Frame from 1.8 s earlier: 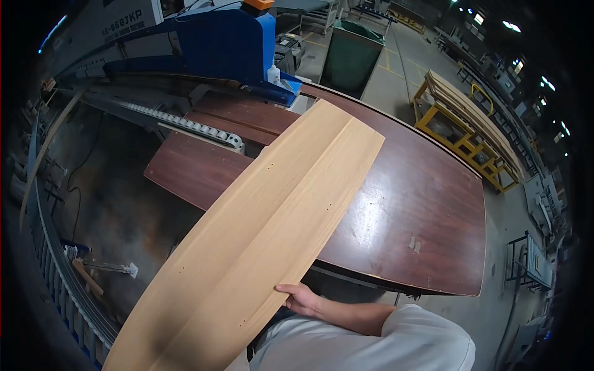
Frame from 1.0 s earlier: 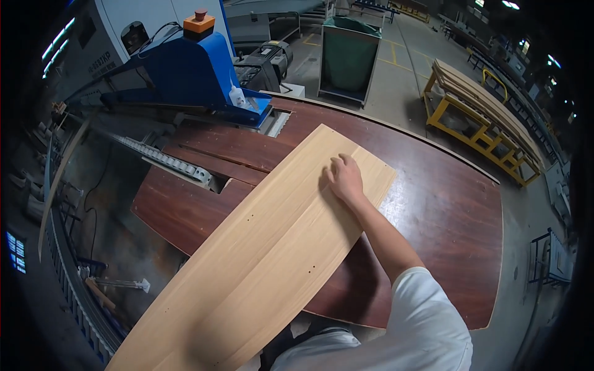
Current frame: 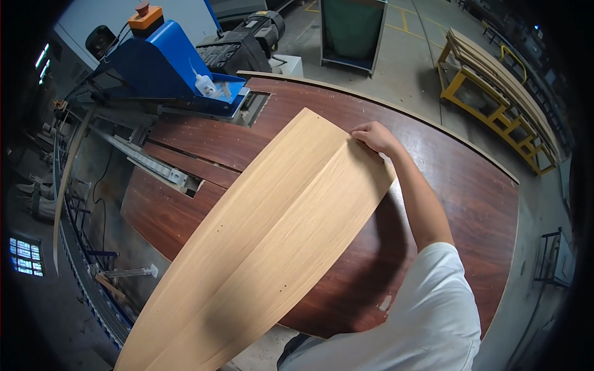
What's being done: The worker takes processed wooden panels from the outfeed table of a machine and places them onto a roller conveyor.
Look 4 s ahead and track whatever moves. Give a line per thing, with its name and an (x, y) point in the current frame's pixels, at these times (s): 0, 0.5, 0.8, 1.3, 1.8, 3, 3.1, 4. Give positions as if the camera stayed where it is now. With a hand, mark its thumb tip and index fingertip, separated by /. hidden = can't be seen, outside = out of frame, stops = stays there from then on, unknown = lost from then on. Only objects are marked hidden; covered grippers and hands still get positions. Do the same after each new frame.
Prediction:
long light wood panel with purple label: (227, 278) (232, 281) (230, 283) (184, 338) (169, 357) outside outside outside
left hand: outside outside/(190, 370) outside/(188, 369) outside outside outside outside outside
right hand: (355, 135)/(353, 134) (399, 168)/(396, 162) (363, 227)/(367, 216) (275, 318)/(263, 320) (276, 300)/(268, 295) (370, 358)/(371, 332) (367, 361)/(372, 336) (367, 370)/(374, 345)

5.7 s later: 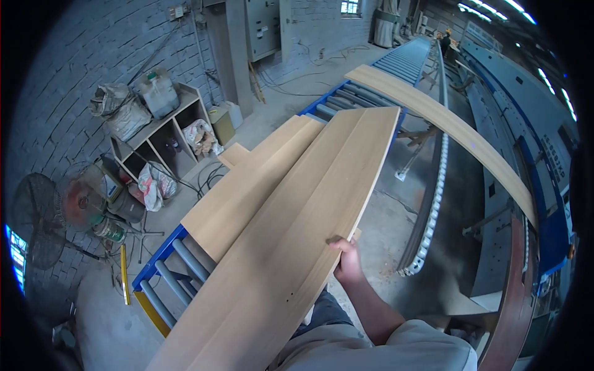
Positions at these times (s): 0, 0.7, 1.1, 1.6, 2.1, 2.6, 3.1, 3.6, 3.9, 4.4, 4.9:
long light wood panel with purple label: (265, 278) (259, 184) (259, 187) (244, 198) (244, 173) (255, 175) (250, 173) (256, 196) stops
long light wood panel with purple label: (459, 130) (459, 130) (459, 130) (459, 130) (459, 130) (459, 130) (459, 130) (459, 130) (459, 130) (459, 130) (476, 202)
left hand: outside outside (197, 323)/(200, 319) (201, 277)/(201, 272) (191, 312)/(202, 314) (200, 309)/(203, 301) (187, 311)/(191, 306) (206, 293)/(197, 294) (210, 265)/(201, 262) (376, 224)/(372, 223) (445, 234)/(441, 238)
right hand: (334, 244)/(332, 236) (320, 176)/(316, 174) (324, 158)/(320, 156) (324, 148)/(323, 148) (302, 197)/(310, 187) (301, 204)/(305, 193) (297, 207)/(300, 196) (290, 216)/(293, 206) (358, 251)/(354, 252) (499, 244)/(490, 246) (493, 247)/(491, 246)

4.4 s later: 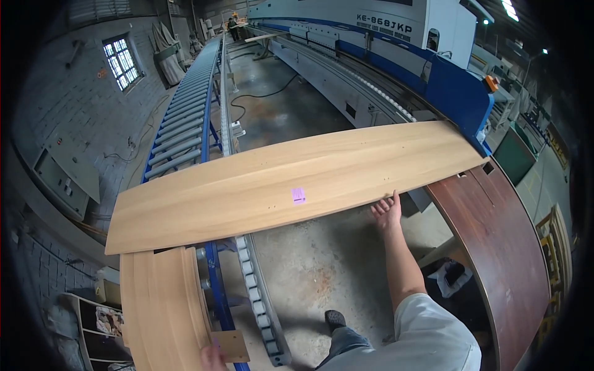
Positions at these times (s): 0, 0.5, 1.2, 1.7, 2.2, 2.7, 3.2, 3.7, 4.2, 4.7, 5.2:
long light wood panel with purple label: (292, 181) (316, 187) (353, 242) (323, 258) (327, 263) (325, 278) (333, 302) (317, 337) outside outside outside
left hand: (217, 349)/(217, 346) (304, 277)/(308, 275) (210, 319)/(205, 307) (194, 308)/(203, 296) (205, 320)/(207, 311) (218, 339)/(220, 330) outside/(210, 354) outside unknown
right hand: (395, 192)/(387, 198) (392, 200)/(389, 199) (416, 278)/(413, 273) (458, 302)/(448, 302) (485, 292)/(480, 288) (485, 289)/(482, 281) (501, 295)/(501, 286) (519, 288)/(515, 269) (492, 315)/(470, 293) (193, 331)/(182, 297) (135, 275)/(134, 266)

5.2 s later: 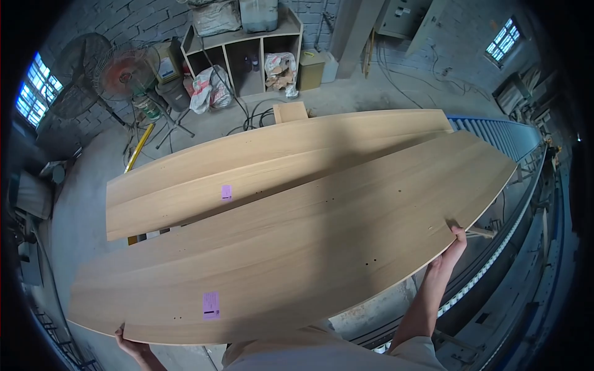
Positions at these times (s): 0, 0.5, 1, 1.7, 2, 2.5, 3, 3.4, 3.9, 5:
long light wood panel with purple label: (288, 246) (288, 218) (287, 166) (275, 170) (265, 168) (278, 170) (300, 184) (300, 201) (301, 213) (325, 193)
left hand: (119, 327)/(122, 317) (121, 304)/(124, 292) (148, 228)/(149, 220) (172, 242)/(174, 252) (165, 237)/(174, 233) (161, 234)/(169, 225) (173, 239)/(172, 240) (160, 257)/(170, 257) (161, 245)/(160, 251) (301, 150)/(291, 142)
right hand: (455, 226)/(452, 209) (445, 196)/(440, 182) (418, 162)/(413, 155) (392, 186)/(393, 192) (312, 188)/(314, 181) (259, 135)/(267, 132) (256, 142)/(267, 139) (256, 155)/(266, 152) (336, 229)/(352, 223) (335, 261)/(337, 261)

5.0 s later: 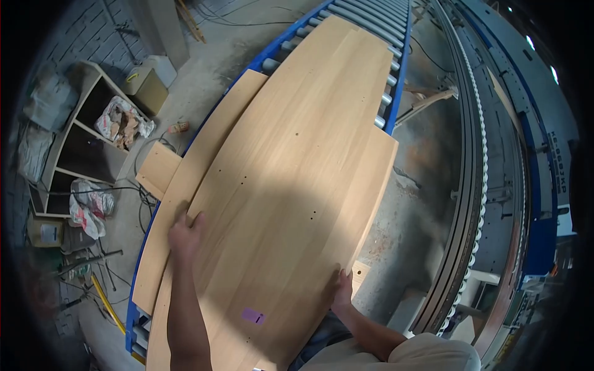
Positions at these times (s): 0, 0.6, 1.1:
long light wood panel with purple label: (269, 227) (265, 239) (265, 241)
left hand: (202, 216)/(184, 213) (192, 229)/(173, 225) (190, 235)/(174, 236)
right hand: (342, 272)/(342, 264) (333, 272)/(341, 261) (330, 269)/(344, 262)

